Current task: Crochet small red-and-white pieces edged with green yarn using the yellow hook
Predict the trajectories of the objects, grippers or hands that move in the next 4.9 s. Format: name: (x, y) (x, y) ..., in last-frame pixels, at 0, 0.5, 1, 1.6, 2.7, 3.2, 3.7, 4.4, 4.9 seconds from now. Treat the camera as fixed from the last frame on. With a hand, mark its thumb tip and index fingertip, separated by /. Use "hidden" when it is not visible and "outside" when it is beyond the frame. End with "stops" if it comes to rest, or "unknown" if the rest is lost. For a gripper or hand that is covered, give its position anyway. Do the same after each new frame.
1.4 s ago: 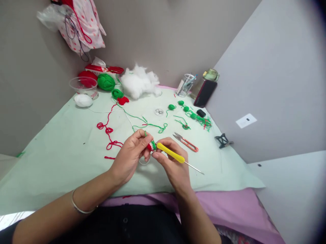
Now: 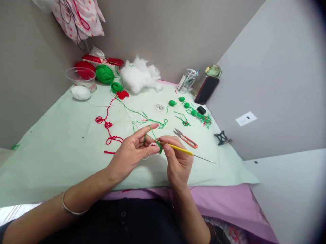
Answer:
yellow crochet hook: (180, 150) (186, 142) (194, 158) (166, 178) (192, 144) (188, 172) (190, 153) (192, 144) (194, 147)
left hand: (161, 145)/(159, 125) (160, 143)/(159, 127) (159, 144)/(161, 126) (162, 145)/(162, 129) (163, 144)/(166, 132) (162, 147)/(162, 131) (162, 144)/(163, 131) (164, 146)/(165, 134) (165, 152)/(163, 127)
right hand: (165, 143)/(160, 140) (177, 139)/(168, 141) (173, 152)/(164, 147) (161, 154)/(155, 149) (182, 141)/(173, 141) (169, 158)/(161, 150) (176, 147)/(167, 144) (183, 142)/(174, 143) (182, 144)/(173, 144)

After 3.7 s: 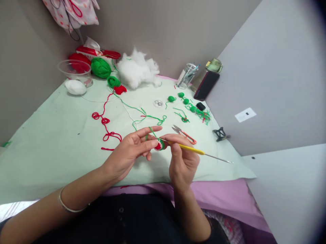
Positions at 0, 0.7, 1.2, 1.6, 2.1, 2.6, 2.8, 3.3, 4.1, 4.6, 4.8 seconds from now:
yellow crochet hook: (190, 149) (192, 140) (194, 143) (199, 158) (175, 177) (196, 150) (198, 150) (199, 157) (188, 166) (192, 151) (189, 157)
left hand: (161, 140)/(163, 126) (163, 142)/(165, 130) (164, 148)/(162, 123) (161, 141)/(161, 123) (164, 146)/(161, 123) (161, 139)/(161, 125) (161, 139)/(163, 125) (162, 138)/(166, 133) (163, 143)/(163, 129) (164, 141)/(166, 129) (163, 141)/(168, 134)
right hand: (175, 143)/(166, 140) (182, 138)/(173, 138) (181, 140)/(173, 140) (178, 151)/(169, 146) (163, 153)/(158, 146) (182, 144)/(173, 142) (187, 145)/(178, 144) (177, 147)/(171, 141) (168, 153)/(161, 145) (176, 143)/(167, 140) (169, 147)/(163, 142)

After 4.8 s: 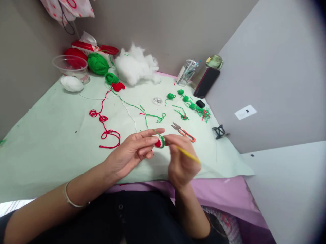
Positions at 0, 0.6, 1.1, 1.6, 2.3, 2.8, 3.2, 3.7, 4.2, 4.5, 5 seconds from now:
yellow crochet hook: (188, 155) (196, 142) (198, 152) (196, 154) (198, 147) (200, 163) (196, 164) (171, 168) (192, 140) (196, 158) (193, 148)
left hand: (162, 138)/(167, 131) (162, 139)/(165, 129) (159, 137)/(163, 129) (160, 137)/(165, 132) (162, 141)/(164, 127) (162, 143)/(160, 125) (162, 138)/(165, 129) (163, 139)/(167, 132) (164, 141)/(168, 132) (162, 143)/(164, 129) (165, 141)/(167, 129)
right hand: (168, 145)/(162, 139) (185, 140)/(175, 139) (180, 144)/(172, 140) (177, 144)/(171, 138) (183, 143)/(173, 141) (178, 152)/(168, 146) (176, 150)/(168, 143) (165, 148)/(159, 143) (183, 139)/(173, 139) (176, 149)/(167, 142) (180, 142)/(171, 140)

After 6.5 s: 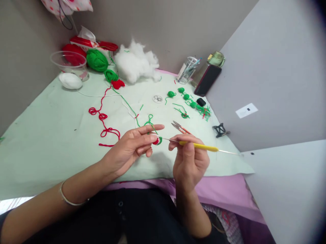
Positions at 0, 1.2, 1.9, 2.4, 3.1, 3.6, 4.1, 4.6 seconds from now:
yellow crochet hook: (199, 146) (179, 172) (187, 165) (199, 152) (190, 146) (199, 151) (189, 148) (192, 146)
left hand: (160, 137)/(165, 128) (161, 138)/(162, 127) (160, 142)/(160, 128) (159, 138)/(163, 130) (163, 138)/(166, 128) (163, 142)/(167, 131) (166, 141)/(169, 128) (164, 139)/(167, 129)
right hand: (185, 143)/(175, 139) (163, 154)/(158, 146) (170, 153)/(161, 146) (182, 145)/(173, 141) (178, 141)/(169, 138) (180, 146)/(170, 140) (175, 142)/(166, 138) (180, 140)/(171, 138)

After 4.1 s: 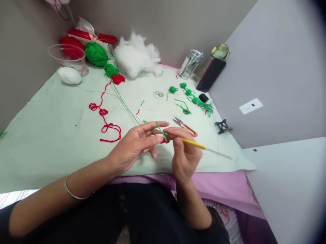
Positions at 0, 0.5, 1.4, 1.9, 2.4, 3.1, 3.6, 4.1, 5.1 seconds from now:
yellow crochet hook: (191, 142) (194, 141) (193, 153) (201, 150) (197, 144) (177, 168) (198, 143) (195, 141) (205, 159)
left hand: (168, 136)/(170, 123) (166, 134)/(168, 124) (166, 136)/(166, 122) (163, 132)/(166, 123) (166, 136)/(170, 124) (167, 136)/(166, 118) (167, 134)/(167, 117) (168, 132)/(169, 122) (166, 135)/(166, 125)
right hand: (177, 137)/(168, 133) (182, 135)/(173, 133) (174, 141)/(167, 134) (184, 142)/(175, 135) (182, 137)/(173, 132) (166, 145)/(161, 137) (175, 136)/(168, 130) (180, 133)/(170, 131) (180, 148)/(171, 142)

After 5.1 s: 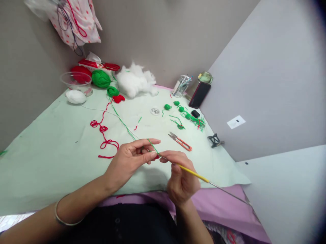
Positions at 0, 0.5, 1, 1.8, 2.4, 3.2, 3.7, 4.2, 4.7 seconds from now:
yellow crochet hook: (193, 174) (185, 173) (193, 158) (198, 165) (193, 176) (181, 174) (190, 151) (181, 181) (169, 179)
left hand: (160, 152)/(160, 142) (158, 148)/(160, 140) (157, 149)/(161, 140) (161, 151)/(161, 136) (158, 153)/(160, 138) (162, 152)/(162, 138) (161, 154)/(159, 133) (160, 151)/(160, 140) (162, 152)/(164, 140)
right hand: (172, 164)/(164, 159) (168, 160)/(162, 153) (182, 154)/(174, 151) (183, 156)/(173, 153) (172, 163)/(163, 159) (165, 158)/(160, 153) (183, 150)/(173, 152) (166, 163)/(160, 155) (162, 160)/(159, 152)

